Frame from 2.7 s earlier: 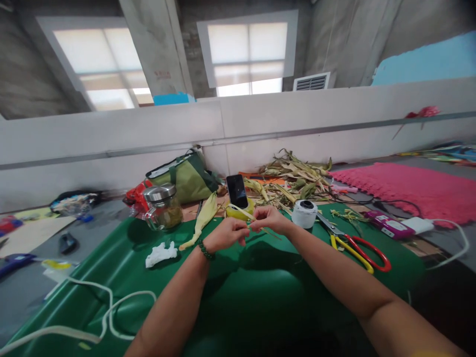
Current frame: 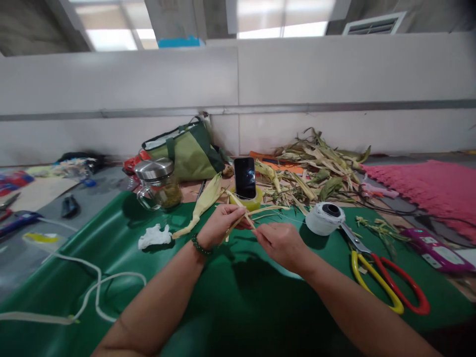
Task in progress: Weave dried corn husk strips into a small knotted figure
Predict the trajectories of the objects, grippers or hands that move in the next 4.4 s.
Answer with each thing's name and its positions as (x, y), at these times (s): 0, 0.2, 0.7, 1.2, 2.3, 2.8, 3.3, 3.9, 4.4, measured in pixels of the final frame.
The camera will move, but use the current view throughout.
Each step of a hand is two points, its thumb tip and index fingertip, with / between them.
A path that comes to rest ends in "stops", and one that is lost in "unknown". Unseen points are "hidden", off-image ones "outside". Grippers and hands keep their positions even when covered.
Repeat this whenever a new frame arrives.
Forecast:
knotted corn husk strips: (246, 215) (249, 217) (242, 214) (235, 204) (250, 216) (253, 216) (259, 223) (259, 224) (256, 221)
left hand: (252, 208)/(252, 219) (256, 215)/(253, 220) (251, 209)/(249, 221) (243, 203)/(239, 209) (256, 212)/(254, 221) (248, 220)/(258, 199) (253, 216)/(252, 202) (263, 224)/(253, 229) (259, 218)/(251, 221)
right hand: (255, 230)/(262, 241) (254, 231)/(261, 242) (254, 228)/(259, 239) (258, 225)/(264, 237) (253, 225)/(259, 235) (256, 224)/(254, 213) (266, 222)/(262, 227) (251, 230)/(257, 226) (252, 227)/(256, 222)

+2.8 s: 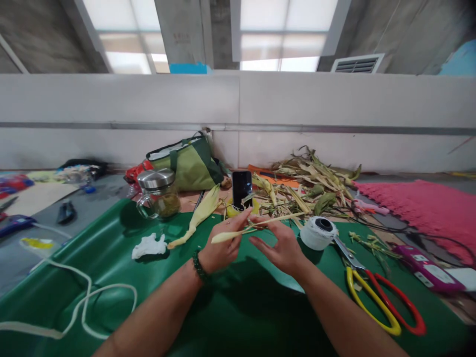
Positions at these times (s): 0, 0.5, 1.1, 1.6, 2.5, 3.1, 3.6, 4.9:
knotted corn husk strips: (249, 227) (254, 234) (254, 235) (252, 232) (255, 223) (251, 229) (248, 233) (248, 228)
left hand: (245, 231)/(254, 211) (248, 227)/(249, 213) (258, 235)/(249, 240) (255, 229)/(247, 232) (246, 219)/(242, 218) (259, 231)/(259, 230) unknown
right hand: (252, 236)/(250, 224) (261, 234)/(257, 238) (246, 241)/(252, 237) (248, 238)/(252, 234) (253, 222)/(257, 225) (253, 230)/(259, 225) (252, 244)/(245, 242) (251, 231)/(256, 245)

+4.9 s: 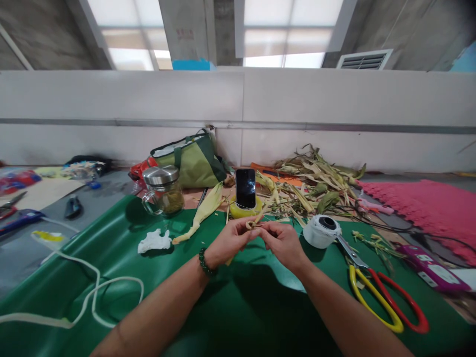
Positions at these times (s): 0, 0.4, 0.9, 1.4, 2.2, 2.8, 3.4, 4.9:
knotted corn husk strips: (252, 225) (252, 224) (249, 228) (250, 228) (244, 220) (253, 228) stops
left hand: (264, 232)/(267, 220) (261, 223)/(266, 222) (262, 231)/(263, 232) (262, 232)/(264, 232) (249, 217)/(249, 221) (265, 232)/(260, 244) (264, 228)/(259, 244) (264, 236)/(254, 249)
right hand: (255, 228)/(259, 242) (256, 226)/(256, 235) (242, 246)/(240, 250) (251, 237)/(249, 240) (265, 237)/(259, 227) (260, 227)/(256, 229) (260, 228)/(258, 225) (257, 234)/(262, 241)

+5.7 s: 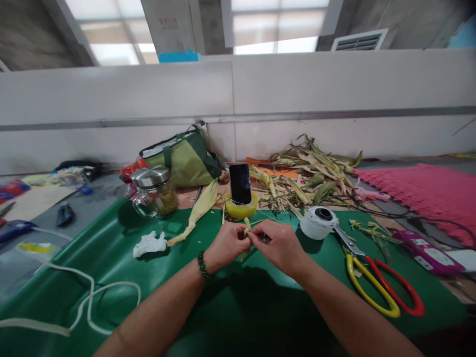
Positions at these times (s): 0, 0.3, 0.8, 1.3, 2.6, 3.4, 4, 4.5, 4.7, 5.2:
knotted corn husk strips: (247, 230) (246, 228) (246, 233) (248, 239) (247, 227) (254, 229) (255, 230) (261, 229) (260, 231) (260, 236)
right hand: (252, 233)/(252, 239) (253, 231)/(250, 238) (249, 237)/(244, 236) (252, 228)/(243, 228) (267, 214)/(268, 219) (256, 217)/(258, 224) (253, 239)/(258, 240) (253, 239)/(259, 240) (252, 242)/(258, 238) (254, 240)/(263, 239)

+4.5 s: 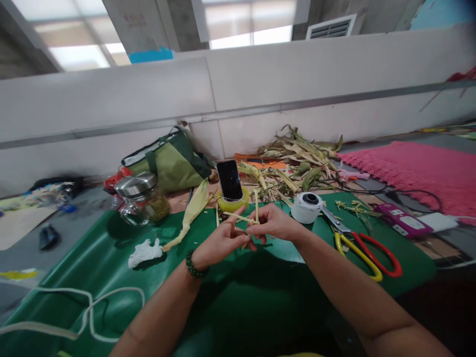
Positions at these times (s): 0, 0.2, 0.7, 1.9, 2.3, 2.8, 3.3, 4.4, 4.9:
knotted corn husk strips: (252, 222) (252, 224) (252, 229) (246, 227) (251, 232) (237, 216) (236, 220) (243, 229) (226, 214)
right hand: (245, 233)/(251, 233) (245, 236)/(250, 231) (246, 233)/(256, 231) (249, 235)/(253, 235) (250, 223)/(251, 230) (241, 226)/(255, 237) (250, 229)/(262, 242) (250, 202)/(253, 223) (228, 221)/(245, 231)

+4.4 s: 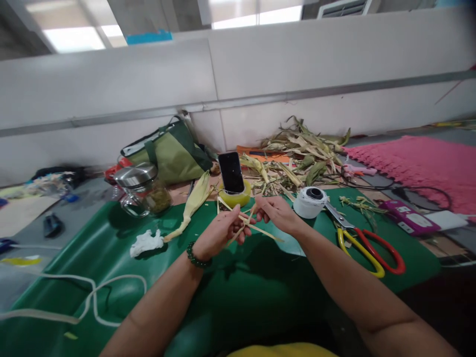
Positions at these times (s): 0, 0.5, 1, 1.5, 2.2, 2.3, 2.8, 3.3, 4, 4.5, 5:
knotted corn husk strips: (245, 222) (227, 207) (222, 198) (223, 200) (223, 193) (217, 185) (236, 192) (231, 204) (227, 208) (235, 217) (229, 208)
left hand: (247, 208)/(251, 229) (235, 204)/(229, 219) (227, 198)/(228, 195) (227, 197)/(226, 200) (227, 199)/(227, 191) (227, 203)/(224, 181) (228, 213)/(239, 186) (241, 207)/(240, 205) (230, 200)/(234, 208) (242, 216)/(239, 227) (235, 202)/(233, 209)
right hand: (252, 196)/(254, 217) (229, 214)/(247, 224) (221, 211)/(226, 218) (220, 217)/(229, 231) (242, 188)/(245, 197) (243, 186)/(244, 200) (235, 194)/(238, 197) (235, 207)/(236, 212) (234, 210)/(241, 218) (230, 206)/(235, 210) (246, 185)/(255, 203)

